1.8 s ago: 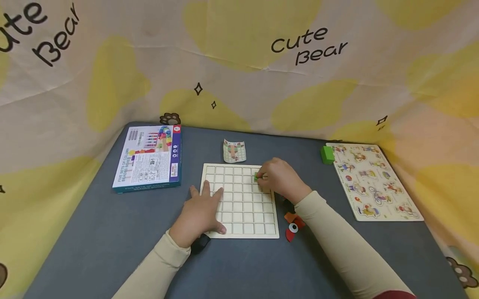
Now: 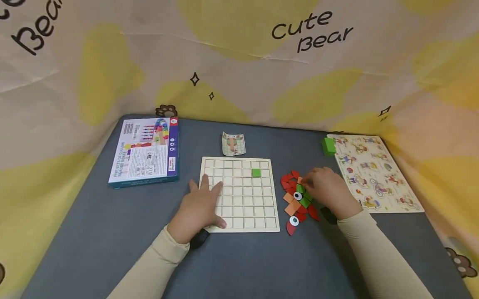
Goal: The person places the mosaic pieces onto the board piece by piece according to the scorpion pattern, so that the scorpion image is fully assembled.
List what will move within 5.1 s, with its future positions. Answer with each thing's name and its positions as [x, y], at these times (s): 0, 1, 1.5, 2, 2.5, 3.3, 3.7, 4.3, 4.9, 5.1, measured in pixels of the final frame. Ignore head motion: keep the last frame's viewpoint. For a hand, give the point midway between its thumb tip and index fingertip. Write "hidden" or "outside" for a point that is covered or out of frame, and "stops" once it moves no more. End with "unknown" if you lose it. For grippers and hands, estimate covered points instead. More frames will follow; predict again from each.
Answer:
orange square tile: [300, 180] [270, 160] [236, 171] stops
green square tile: hidden hidden hidden hidden hidden [308, 194] [309, 194] [285, 172] [224, 170] [221, 169]
right hand: [301, 186] [269, 163] [235, 173] [237, 174] [253, 151] [310, 201] [311, 201] [287, 177] [227, 172] [224, 172]

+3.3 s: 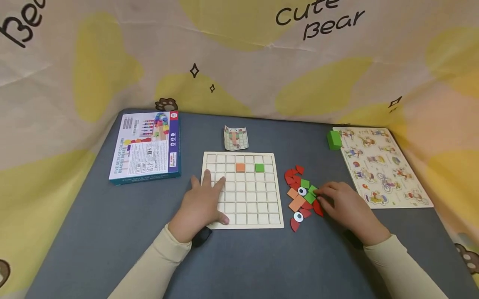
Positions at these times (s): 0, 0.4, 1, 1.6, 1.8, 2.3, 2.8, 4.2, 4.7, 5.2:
green square tile: [313, 190] [314, 190] [290, 167] [226, 166] [224, 165] [218, 166] stops
orange square tile: [293, 194] [293, 194] [293, 194] hidden hidden hidden hidden [284, 193] [240, 186] [239, 185]
right hand: [315, 197] [316, 197] [291, 172] [229, 168] [226, 167] [220, 171] [224, 166] [286, 197] [240, 188] [239, 190]

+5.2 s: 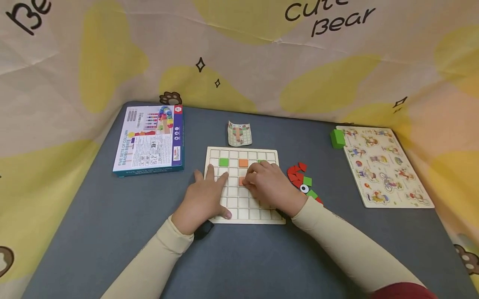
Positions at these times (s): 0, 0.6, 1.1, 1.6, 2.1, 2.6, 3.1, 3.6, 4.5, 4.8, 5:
green square tile: [308, 181] [311, 183] [314, 184] [292, 165] [232, 171] stops
right hand: [242, 186] [297, 183] [315, 190] [292, 171] [234, 174] [233, 174] [277, 169] [304, 202] [300, 202] [303, 199] [304, 196]

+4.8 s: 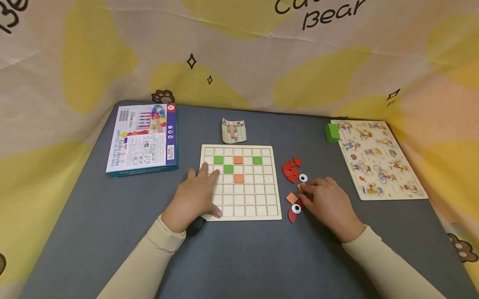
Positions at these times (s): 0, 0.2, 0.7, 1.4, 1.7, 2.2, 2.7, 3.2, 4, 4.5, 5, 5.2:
orange square tile: [301, 188] [301, 187] [307, 190] [239, 187] stops
green square tile: [305, 188] [305, 188] [305, 188] [305, 188] [305, 188] [305, 188] [316, 185] [323, 173] [245, 168] stops
right hand: [298, 194] [299, 192] [307, 193] [241, 189] [238, 193] [239, 192] [310, 187] [322, 178] [247, 174] [249, 172] [280, 164] [295, 179]

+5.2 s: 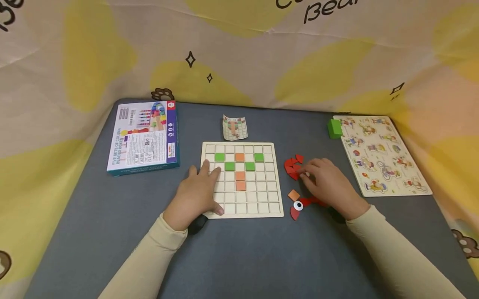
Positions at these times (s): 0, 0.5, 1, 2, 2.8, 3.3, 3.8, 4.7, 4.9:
orange square tile: [294, 195] [285, 190] [250, 164] [240, 166] stops
red quarter-circle tile: [299, 158] [299, 158] [299, 158] [299, 158] [300, 157] [300, 157] [299, 157] [240, 149] [216, 150]
right hand: [297, 177] [284, 194] [251, 169] [255, 163] [300, 161] [299, 161] [300, 161] [239, 154] [216, 156]

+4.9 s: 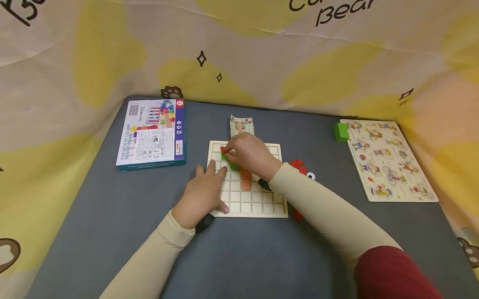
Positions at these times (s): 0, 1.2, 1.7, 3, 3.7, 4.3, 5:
red quarter-circle tile: hidden hidden [302, 168] [247, 170] [235, 174] stops
right hand: [223, 155] [264, 147] [304, 173] [246, 173] [234, 176] [274, 164] [297, 169]

